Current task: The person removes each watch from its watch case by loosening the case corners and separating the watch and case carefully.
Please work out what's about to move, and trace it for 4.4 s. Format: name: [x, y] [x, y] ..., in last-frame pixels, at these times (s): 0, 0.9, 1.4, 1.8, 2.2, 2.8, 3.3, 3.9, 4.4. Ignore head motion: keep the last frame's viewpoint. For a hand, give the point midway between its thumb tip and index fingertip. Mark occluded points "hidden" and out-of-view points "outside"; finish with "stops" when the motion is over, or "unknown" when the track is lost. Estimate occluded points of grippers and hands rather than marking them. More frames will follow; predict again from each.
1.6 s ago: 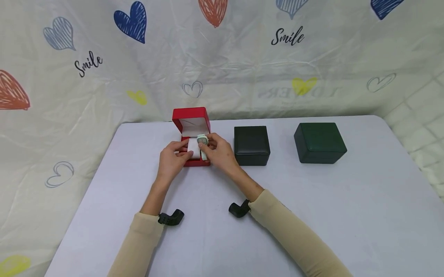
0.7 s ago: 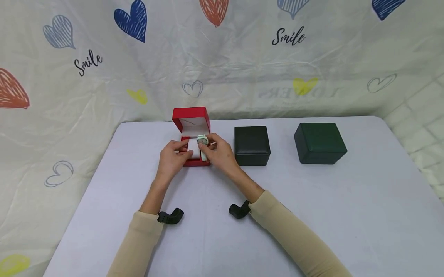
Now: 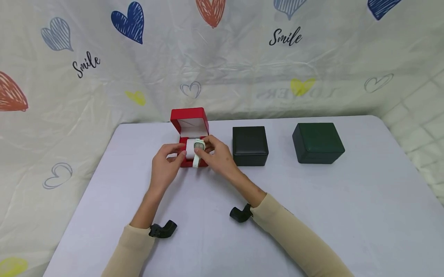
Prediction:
pale green digital watch: [198, 150] [194, 158] [189, 161] [186, 165] [186, 168] [182, 173] [180, 177] [177, 181] [175, 182]
left hand: [190, 149] [196, 166] [190, 169] [189, 173] [189, 176] [186, 179] [183, 183] [180, 185] [179, 186]
right hand: [202, 148] [197, 156] [196, 159] [194, 163] [193, 165] [191, 170] [187, 176] [185, 179] [184, 180]

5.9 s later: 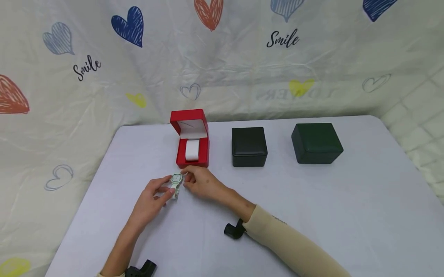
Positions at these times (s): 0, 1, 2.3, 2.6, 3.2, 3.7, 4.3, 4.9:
left hand: [178, 184] [192, 162] [232, 161] [235, 159] [239, 157] [241, 155] [244, 153] [243, 151]
right hand: [188, 181] [210, 155] [263, 136] [269, 137] [267, 138] [263, 141] [263, 145] [262, 145]

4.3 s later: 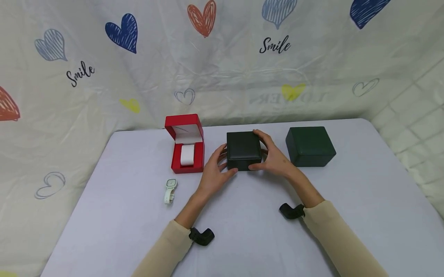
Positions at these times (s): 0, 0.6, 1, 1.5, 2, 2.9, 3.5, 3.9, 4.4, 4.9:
right hand: [257, 148] [257, 148] [260, 148] [260, 148] [259, 145] [259, 138] [259, 134] [260, 133] [258, 131] [261, 126]

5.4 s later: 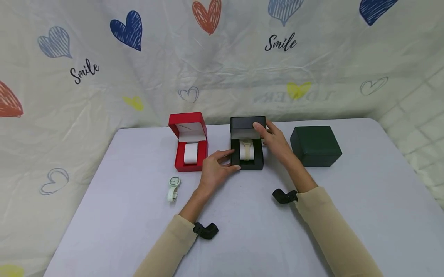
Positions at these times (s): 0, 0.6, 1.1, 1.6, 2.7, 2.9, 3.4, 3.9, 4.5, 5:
right hand: [265, 121] [263, 119] [266, 114] [267, 113] [260, 140] [255, 145] stops

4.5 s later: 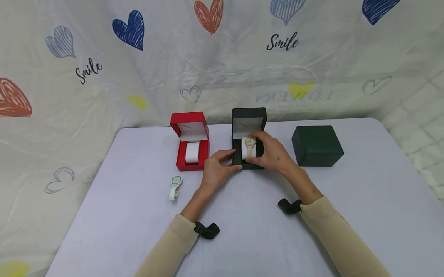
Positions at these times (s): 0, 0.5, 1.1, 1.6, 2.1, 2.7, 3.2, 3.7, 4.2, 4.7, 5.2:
cream and gold round watch: [250, 145] [251, 142] [254, 141] [254, 143] [251, 145] [249, 147] [248, 150] [248, 151] [250, 151] [251, 156] [252, 158]
white watch cushion: [248, 148] [249, 145] [253, 144] [252, 147] [249, 150] [248, 151] [247, 154] [247, 156] [247, 155] [248, 159] [247, 161]
left hand: [244, 158] [244, 158] [243, 157] [240, 154] [246, 147] [249, 146] [251, 149] [251, 150] [248, 150] [250, 154] [249, 156]
right hand: [254, 148] [254, 146] [257, 145] [257, 147] [255, 150] [254, 152] [252, 155] [254, 156] [252, 157] [251, 162] [252, 163]

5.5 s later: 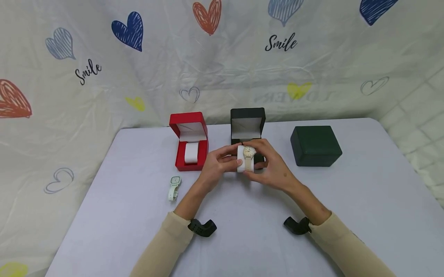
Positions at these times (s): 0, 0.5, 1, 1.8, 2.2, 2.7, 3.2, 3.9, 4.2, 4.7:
cream and gold round watch: [248, 155] [251, 155] [250, 156] [252, 159] [252, 158] [262, 155] [264, 150] stops
white watch cushion: [245, 158] [246, 158] [245, 160] [244, 162] [243, 161] [240, 156] [244, 155] [248, 152] stops
right hand: [249, 159] [251, 159] [252, 160] [251, 165] [251, 163] [257, 156] [259, 150] [262, 143] stops

